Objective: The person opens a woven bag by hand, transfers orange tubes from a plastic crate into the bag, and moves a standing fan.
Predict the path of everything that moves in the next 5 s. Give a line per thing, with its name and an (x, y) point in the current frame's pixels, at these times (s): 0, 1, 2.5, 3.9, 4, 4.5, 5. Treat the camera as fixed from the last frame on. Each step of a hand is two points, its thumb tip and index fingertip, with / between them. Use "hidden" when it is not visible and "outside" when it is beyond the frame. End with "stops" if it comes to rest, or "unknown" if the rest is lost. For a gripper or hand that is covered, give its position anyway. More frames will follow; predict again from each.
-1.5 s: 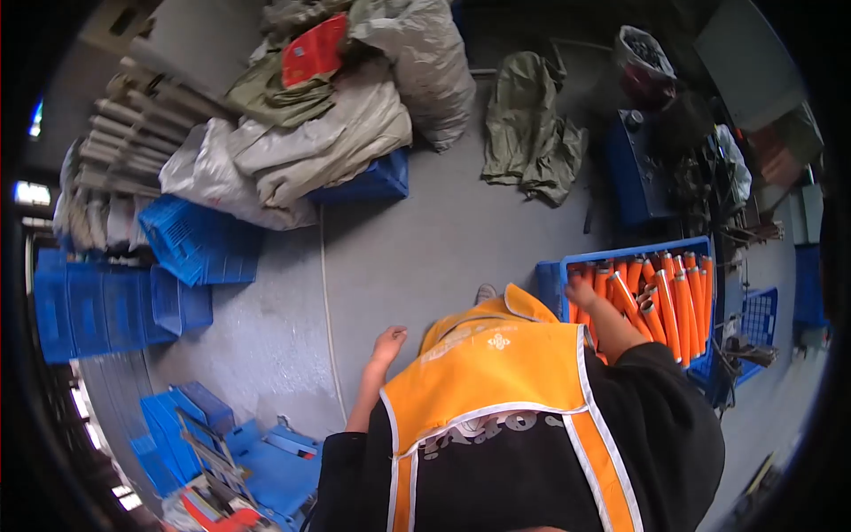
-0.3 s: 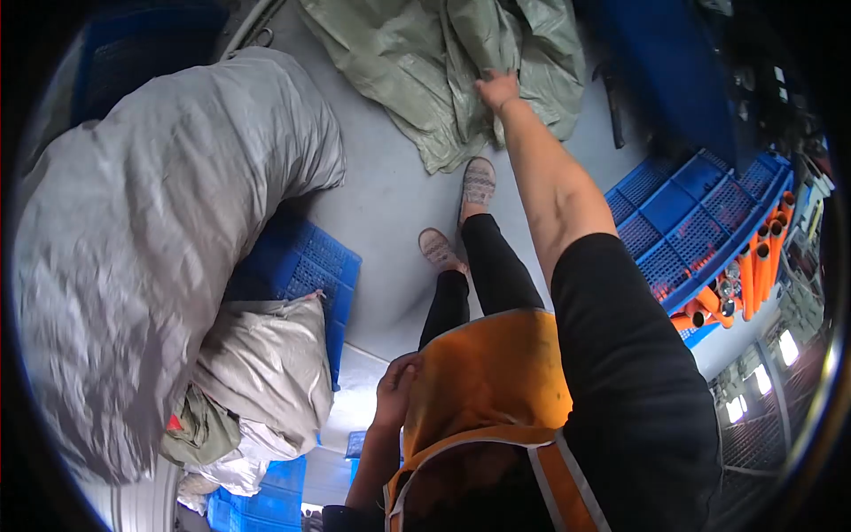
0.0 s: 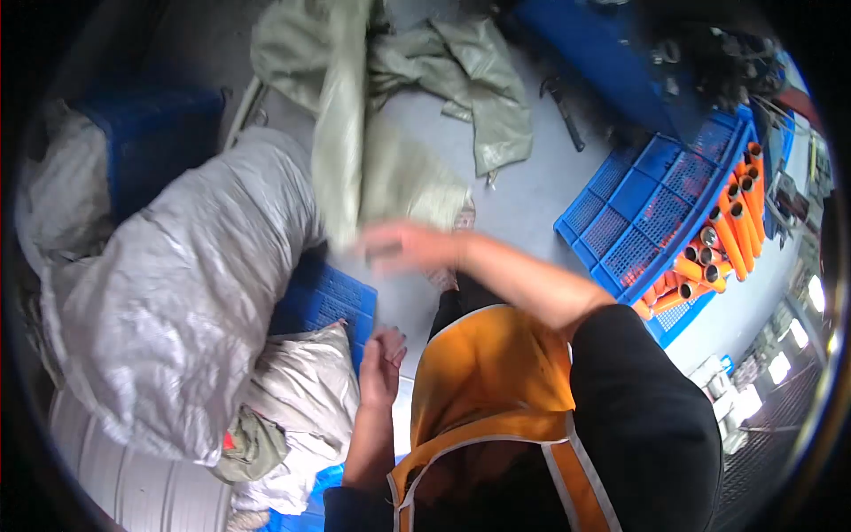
right hand: (382, 268)/(359, 246) (562, 489)/(547, 441) (498, 402)/(496, 399) outside outside unknown

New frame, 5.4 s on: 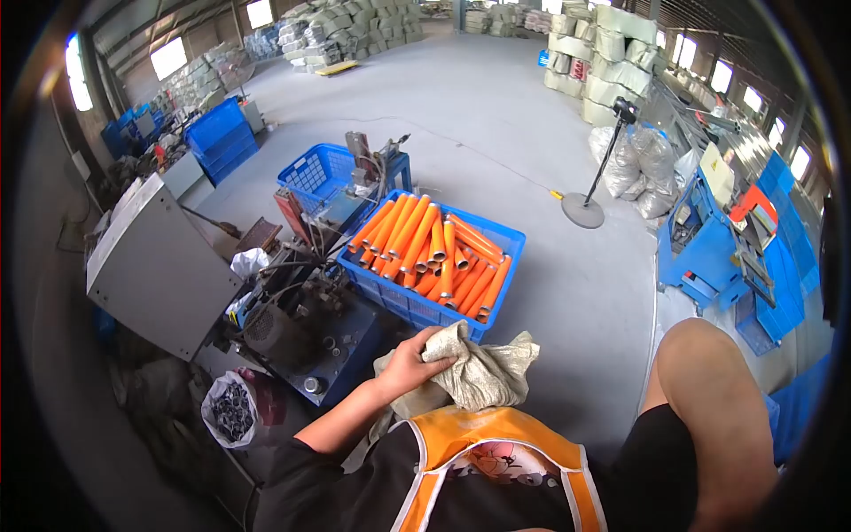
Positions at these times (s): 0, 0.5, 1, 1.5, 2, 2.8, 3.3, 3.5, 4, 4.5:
pale green woven bag: (472, 372) (548, 328) (610, 289) (613, 233) (603, 161) (597, 137) (549, 140) (546, 123) (517, 120) (496, 99)
left hand: (456, 362)/(452, 336) (531, 317)/(522, 295) (598, 278)/(587, 259) (605, 220)/(598, 208) (595, 136)/(594, 136) (589, 128)/(583, 130) (507, 158)/(502, 158) (526, 124)/(518, 113) (495, 116)/(496, 120) (487, 97)/(486, 102)

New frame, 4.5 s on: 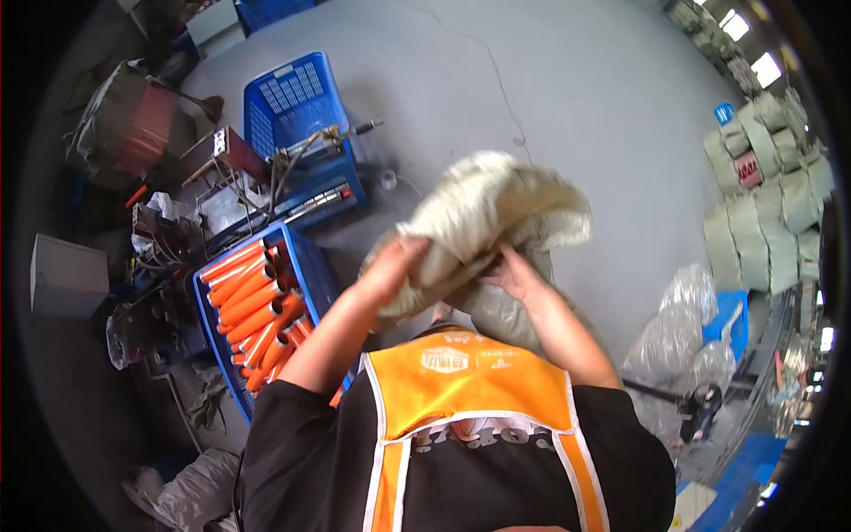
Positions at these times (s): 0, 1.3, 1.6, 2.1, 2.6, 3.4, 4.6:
pale green woven bag: (481, 233) (389, 200) (363, 215) (328, 205) (311, 200) (297, 194) (330, 196)
left hand: (423, 241)/(430, 239) (350, 208)/(355, 204) (299, 199)/(303, 193) (358, 217)/(350, 184) (319, 220)/(300, 197) (261, 199)/(274, 191) (300, 217)/(292, 206)
right hand: (493, 240)/(479, 239) (401, 123)/(382, 140) (401, 146)/(404, 128) (353, 159)/(353, 164) (343, 119)/(338, 126) (330, 197)/(342, 189) (334, 127)/(325, 140)

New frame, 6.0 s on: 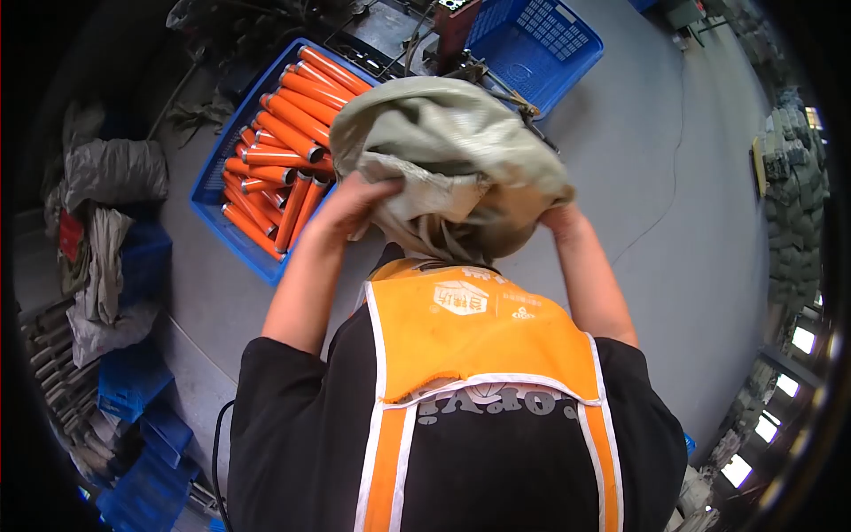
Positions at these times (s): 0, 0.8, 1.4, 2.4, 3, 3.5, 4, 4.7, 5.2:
pale green woven bag: (449, 166) (437, 215) (451, 222) (442, 215) (462, 164) (429, 185) (403, 165) (504, 148) (494, 173)
left hand: (390, 182)/(398, 160) (417, 226)/(432, 178) (404, 211)/(403, 192) (426, 212)/(430, 205) (445, 195)/(418, 138) (383, 186)/(390, 177) (444, 163)/(442, 153) (449, 186)/(434, 144) (395, 158)/(389, 142)
right hand: (545, 166)/(518, 156) (496, 238)/(480, 221) (546, 257)/(520, 209) (517, 233)/(516, 173) (549, 149)/(525, 143) (551, 192)/(542, 173) (476, 247)/(461, 184) (600, 147)/(578, 133) (595, 200)/(580, 184)

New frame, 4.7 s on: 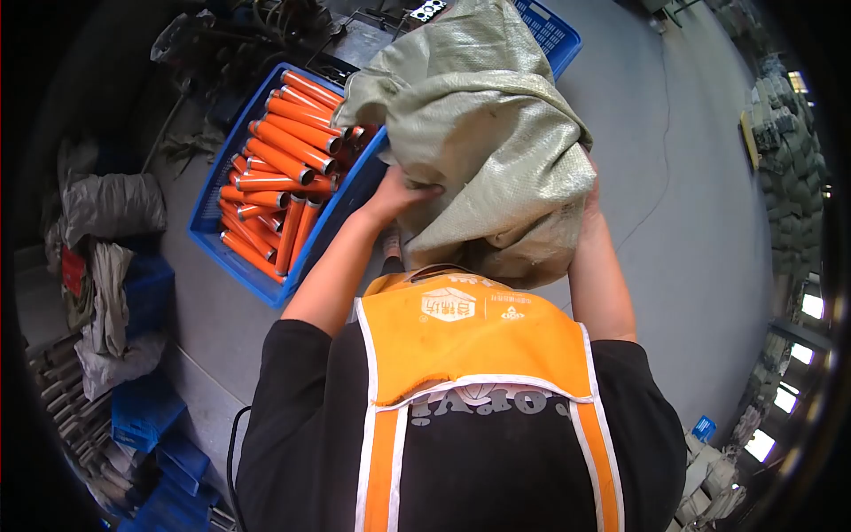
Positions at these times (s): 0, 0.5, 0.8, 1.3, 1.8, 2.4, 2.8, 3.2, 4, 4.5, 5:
pale green woven bag: (481, 153) (474, 178) (504, 188) (452, 184) (495, 168) (475, 188) (482, 188) (475, 180) (453, 221) (436, 195) (452, 210)
left hand: (432, 196)/(415, 156) (377, 173)/(372, 159) (432, 228)/(446, 216) (390, 140)/(415, 138) (416, 217)/(415, 198) (365, 161)/(378, 166) (342, 170)/(365, 173) (297, 166)/(323, 150) (426, 217)/(435, 182) (292, 140)/(293, 118) (441, 209)/(448, 190)
right hand: (575, 140)/(552, 129) (576, 194)/(561, 180) (601, 146)/(583, 144) (526, 217)/(525, 176) (586, 154)/(559, 145) (583, 190)/(568, 186) (596, 190)/(571, 182) (629, 203)/(609, 189) (521, 234)/(508, 207) (564, 214)/(559, 206) (531, 213)/(522, 193)

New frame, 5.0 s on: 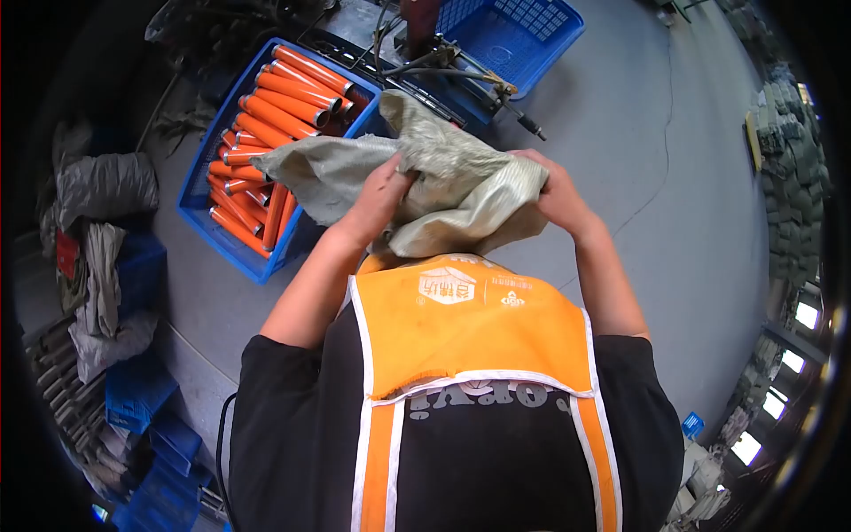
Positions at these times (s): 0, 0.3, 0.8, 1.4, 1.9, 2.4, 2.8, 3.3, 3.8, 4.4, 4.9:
pale green woven bag: (432, 180) (418, 175) (458, 168) (525, 136) (464, 187) (500, 177) (481, 168) (472, 174) (440, 188) (421, 170) (412, 79)
left hand: (420, 179)/(429, 159) (449, 220)/(455, 185) (417, 168)/(408, 135) (419, 136)/(429, 133) (299, 144)/(323, 132) (319, 180)/(332, 170) (402, 166)/(422, 168) (429, 151)/(435, 122) (425, 199)/(434, 159) (451, 139)/(447, 127) (388, 150)/(353, 94)
right hand: (518, 186)/(508, 164) (505, 197)/(498, 150) (548, 131)/(531, 123) (675, 154)/(648, 135) (567, 241)/(557, 208) (652, 188)/(621, 159) (566, 220)/(544, 174) (544, 248)/(569, 214) (545, 201)/(532, 186) (473, 163)/(469, 131) (528, 80)/(505, 66)

